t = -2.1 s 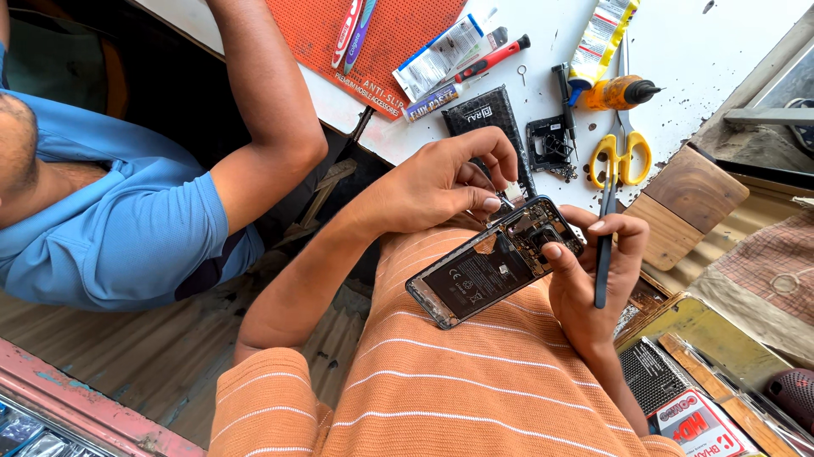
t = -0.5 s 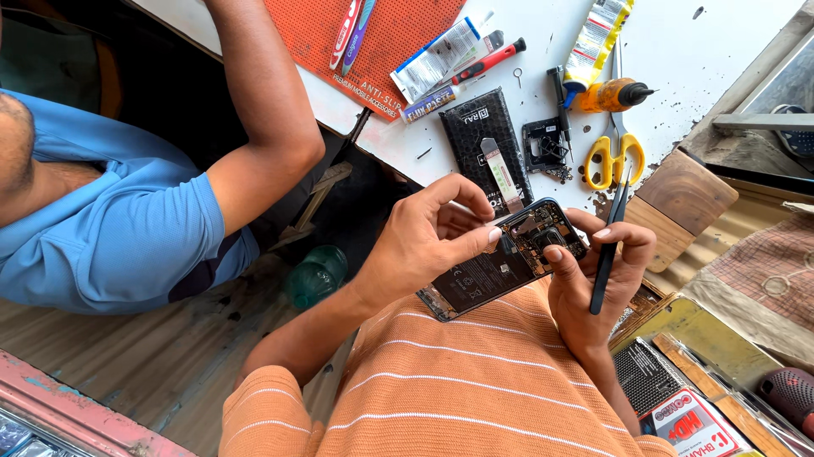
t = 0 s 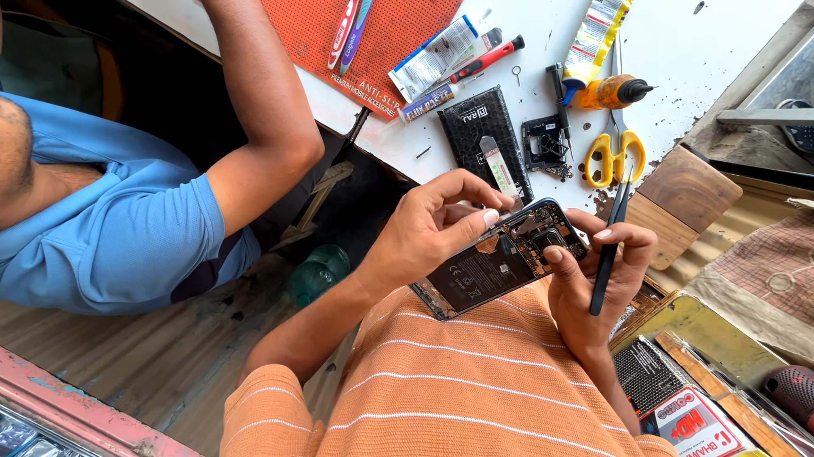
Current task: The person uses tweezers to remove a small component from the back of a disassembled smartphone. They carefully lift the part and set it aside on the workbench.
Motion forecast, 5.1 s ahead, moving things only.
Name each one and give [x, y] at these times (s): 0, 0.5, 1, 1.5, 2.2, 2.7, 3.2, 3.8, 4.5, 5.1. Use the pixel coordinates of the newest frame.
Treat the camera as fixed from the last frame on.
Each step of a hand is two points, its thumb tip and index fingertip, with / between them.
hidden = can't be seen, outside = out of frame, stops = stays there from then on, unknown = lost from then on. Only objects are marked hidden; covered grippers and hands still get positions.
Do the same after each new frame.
disassembled black smartphone: [496, 260] [498, 259] [502, 258] [504, 258] [512, 299] [505, 313] [506, 313] [473, 245] [492, 148] [499, 144]
black tweezers: [612, 246] [613, 246] [614, 247] [613, 249] [626, 252] [563, 271] [564, 294] [688, 258] [605, 227] [596, 222]
small flex cable component: hidden hidden hidden hidden hidden [508, 305] [511, 307] [597, 256] [537, 244] [530, 225]
left hand: [493, 217]/[496, 204] [499, 232]/[493, 220] [497, 233]/[505, 216] [486, 235]/[494, 215] [489, 290]/[491, 275] [493, 320]/[490, 306] [496, 324]/[487, 310] [459, 240]/[466, 221] [490, 172]/[475, 136] [517, 250]/[521, 227]
right hand: [557, 252]/[607, 236] [558, 250]/[609, 237] [560, 251]/[610, 236] [558, 253]/[609, 238] [599, 266]/[616, 241] [527, 303]/[543, 279] [522, 320]/[537, 297] [615, 262]/[668, 258] [567, 235]/[597, 223] [554, 226]/[587, 213]

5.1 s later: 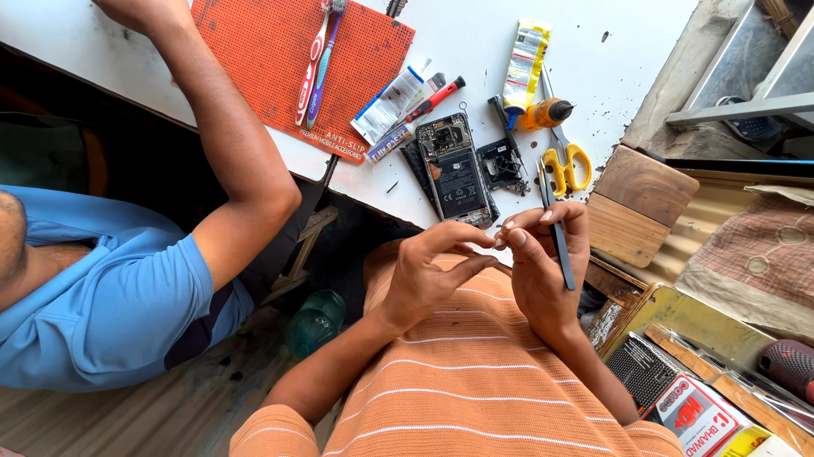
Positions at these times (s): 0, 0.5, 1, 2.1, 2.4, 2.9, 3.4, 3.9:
black tweezers: [556, 226] [551, 230] [607, 276] [557, 320] [556, 314] stops
small flex cable component: [499, 237] [493, 237] [482, 250] [495, 254] [496, 252] [495, 250] stops
left hand: [490, 262]/[490, 240] [485, 258]/[485, 243] [481, 261]/[473, 250] [492, 267]/[482, 260] [493, 265]/[483, 256] [492, 266]/[484, 255] stops
right hand: [520, 235]/[547, 219] [512, 236]/[542, 219] [593, 275]/[594, 248] [526, 310]/[548, 295] [530, 305]/[551, 289] stops

